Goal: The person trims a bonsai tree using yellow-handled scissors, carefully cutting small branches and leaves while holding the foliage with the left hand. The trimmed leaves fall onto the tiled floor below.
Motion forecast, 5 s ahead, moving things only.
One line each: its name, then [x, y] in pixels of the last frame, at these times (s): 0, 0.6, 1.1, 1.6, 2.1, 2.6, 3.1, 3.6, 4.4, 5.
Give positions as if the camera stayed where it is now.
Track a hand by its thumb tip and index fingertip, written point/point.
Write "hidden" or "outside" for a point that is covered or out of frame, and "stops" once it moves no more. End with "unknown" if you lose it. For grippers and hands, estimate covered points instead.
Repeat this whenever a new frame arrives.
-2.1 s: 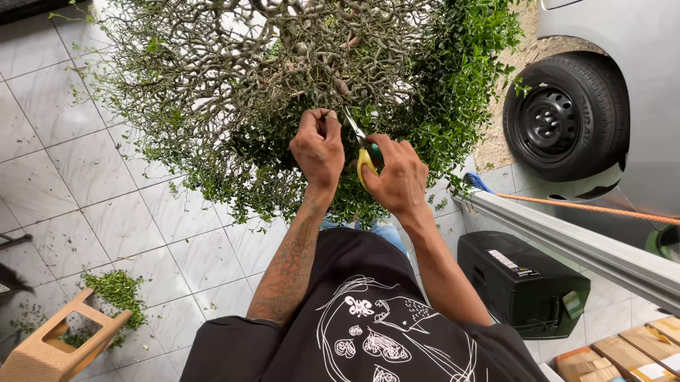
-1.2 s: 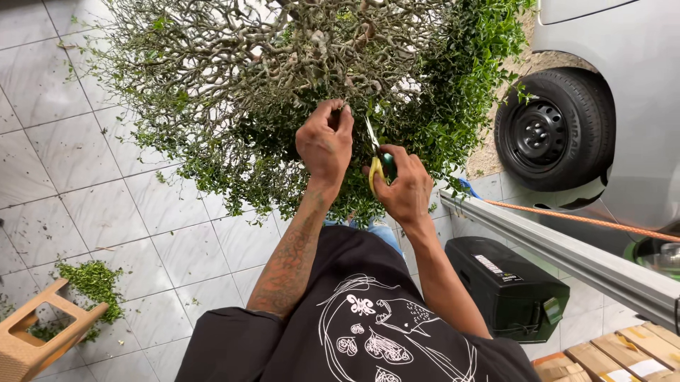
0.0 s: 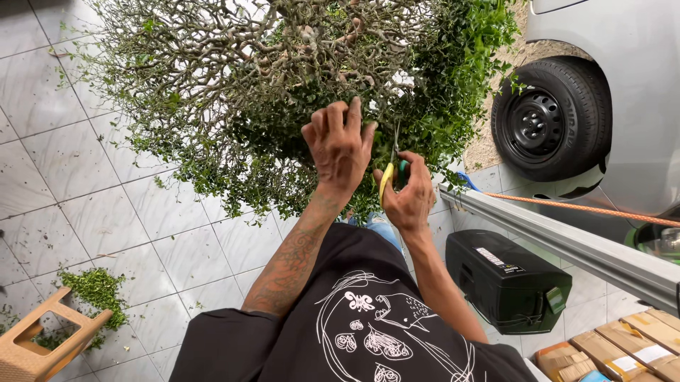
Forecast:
yellow and green handled scissors: [393, 161] [383, 162] [382, 146] [380, 154] [385, 171] [370, 165] [363, 162] [372, 162] [357, 163] [352, 164]
left hand: [373, 119]/[357, 105] [341, 131]/[336, 126] [323, 141]/[325, 136] [318, 143]/[323, 137] [348, 123]/[350, 115] [349, 125]/[344, 132] [327, 120]/[324, 116] [343, 115]/[343, 120] [327, 110]/[305, 90] [313, 130]/[309, 120]
right hand: [375, 170]/[398, 157] [369, 174]/[389, 156] [380, 163]/[386, 139] [374, 168]/[381, 150] [366, 184]/[390, 168] [355, 177]/[375, 158] [354, 172]/[375, 152] [357, 172]/[382, 153] [348, 172]/[365, 154] [340, 176]/[361, 153]

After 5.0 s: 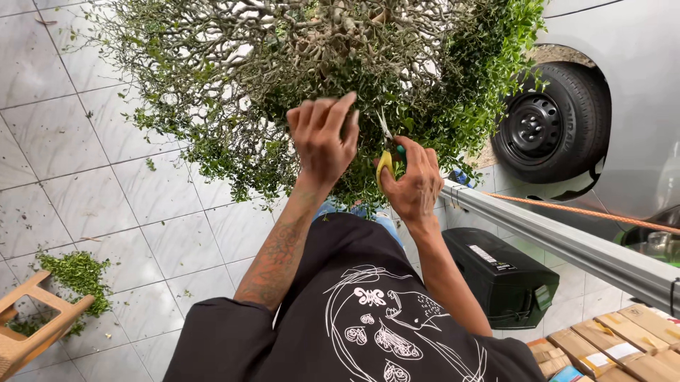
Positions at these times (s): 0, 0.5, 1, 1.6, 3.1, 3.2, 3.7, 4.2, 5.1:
yellow and green handled scissors: [388, 147] [386, 143] [385, 138] [390, 138] [399, 141] [399, 140] [401, 143] stops
left hand: [355, 108]/[353, 97] [359, 94]/[362, 96] [359, 93]/[362, 88] [362, 90]/[364, 74] [368, 91]/[371, 97] [382, 89]/[372, 80] [375, 89]/[378, 92] [374, 99]/[369, 106] [367, 95]/[371, 89]
right hand: [375, 159]/[398, 136] [383, 154]/[396, 131] [385, 152]/[391, 132] [394, 152]/[394, 124] [383, 152]/[402, 134] [385, 150]/[403, 133] [388, 154]/[405, 135] stops

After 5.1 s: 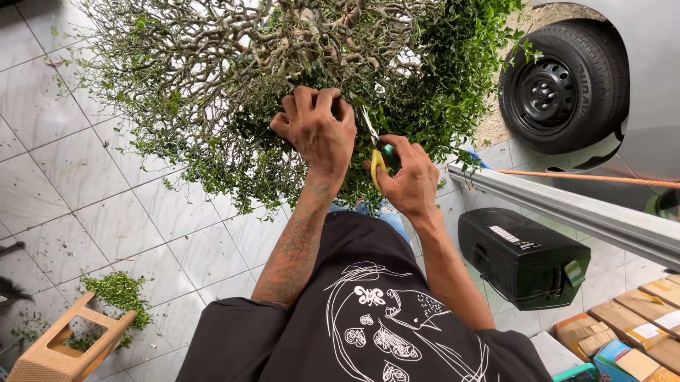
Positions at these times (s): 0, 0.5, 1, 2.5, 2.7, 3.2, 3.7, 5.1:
yellow and green handled scissors: [378, 147] [377, 149] [372, 141] [359, 127] [352, 129] [346, 118] [358, 125] [355, 122]
left hand: [335, 102]/[337, 96] [333, 104]/[332, 107] [327, 97]/[319, 94] [300, 95]/[304, 90] [318, 91]/[310, 83] [315, 96]/[311, 91] [320, 84]/[315, 89] [315, 88]/[314, 85]
right hand: [366, 161]/[382, 139] [364, 163]/[382, 142] [359, 156]/[374, 135] [361, 140]/[364, 117] [352, 145]/[361, 119] [348, 128]/[350, 114] [341, 140]/[364, 118] [340, 134]/[353, 121]

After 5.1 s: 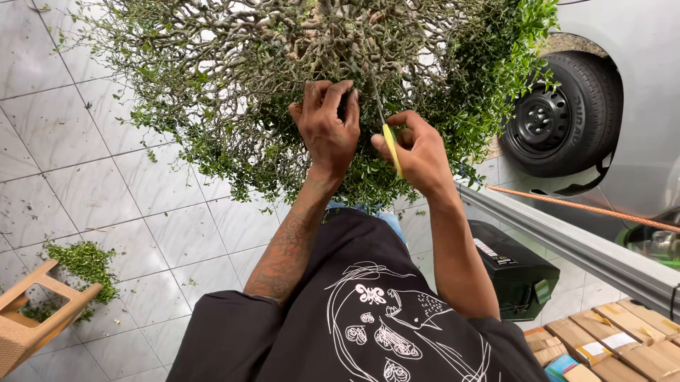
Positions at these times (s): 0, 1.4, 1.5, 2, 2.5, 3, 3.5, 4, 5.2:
yellow and green handled scissors: [387, 128] [387, 121] [387, 120] [399, 123] [396, 134] [384, 127] [370, 122] [382, 123] [381, 121]
left hand: [352, 88]/[352, 85] [352, 89]/[351, 87] [352, 89]/[351, 87] [357, 88]/[356, 78] [348, 91]/[353, 94] [344, 78]/[340, 79] [328, 78]/[325, 80] [342, 81]/[336, 74] [322, 82]/[322, 77]
right hand: [372, 139]/[383, 127] [390, 135]/[393, 111] [390, 135]/[393, 113] [397, 143]/[405, 120] [391, 151]/[401, 130] [372, 144]/[389, 121] [367, 136]/[381, 116] [365, 140]/[390, 119] [371, 136]/[387, 120]

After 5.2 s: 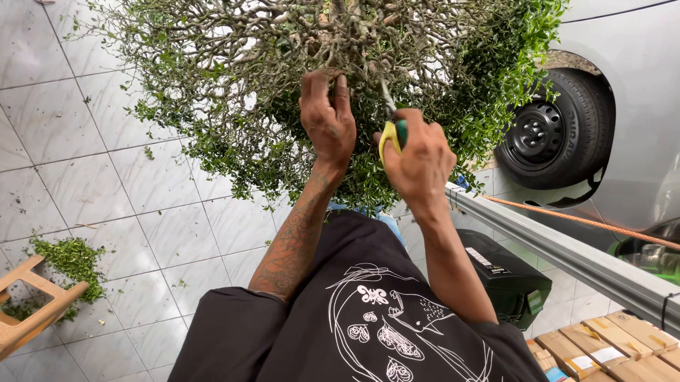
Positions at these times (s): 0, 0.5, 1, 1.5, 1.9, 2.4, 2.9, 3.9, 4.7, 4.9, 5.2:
yellow and green handled scissors: [392, 120] [392, 142] [397, 144] [398, 145] [395, 144] [390, 138] [386, 144] [388, 139] [382, 137] [387, 136] [388, 144]
left hand: [338, 79]/[337, 74] [364, 79]/[361, 78] [354, 80]/[359, 84] [372, 101]/[363, 86] [364, 94]/[361, 94] [352, 96]/[354, 97] [354, 97]/[355, 99] [354, 96]/[353, 98] [353, 96]/[353, 98] [355, 94]/[352, 97] [363, 102]/[356, 96]
right hand: [382, 134]/[398, 119] [379, 153]/[393, 141] [383, 157]/[401, 143] [382, 157]/[404, 141] [381, 156]/[401, 140] [382, 141]/[380, 134] [381, 146]/[375, 144] [384, 139]/[377, 138] [380, 135]/[372, 138] [386, 141]/[377, 138] [383, 147]/[378, 143]

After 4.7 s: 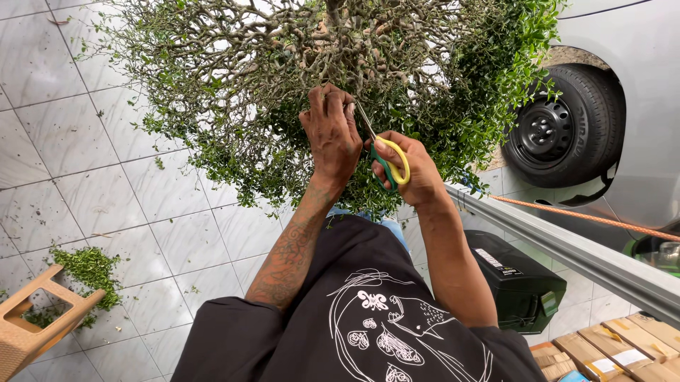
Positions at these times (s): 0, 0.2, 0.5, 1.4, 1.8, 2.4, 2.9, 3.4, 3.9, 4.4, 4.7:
yellow and green handled scissors: [379, 143] [384, 142] [386, 150] [390, 166] [397, 155] [393, 151] [394, 140] [396, 141] [393, 133] [412, 151] [412, 164]
left hand: [350, 104]/[350, 106] [351, 102]/[348, 105] [360, 109]/[352, 104] [350, 107]/[352, 111] [368, 113]/[368, 105] [365, 113]/[363, 112] [366, 113]/[367, 108] [364, 112]/[365, 108] [363, 111]/[365, 108] [363, 102]/[367, 98] [368, 103]/[370, 100]
right hand: [377, 141]/[370, 144] [383, 147]/[375, 144] [380, 153]/[376, 149] [385, 177]/[381, 163] [396, 162]/[387, 158] [388, 163]/[385, 155] [394, 159]/[406, 136] [398, 162]/[407, 140] [402, 150]/[405, 135] [418, 169]/[424, 149] [413, 183]/[421, 161]

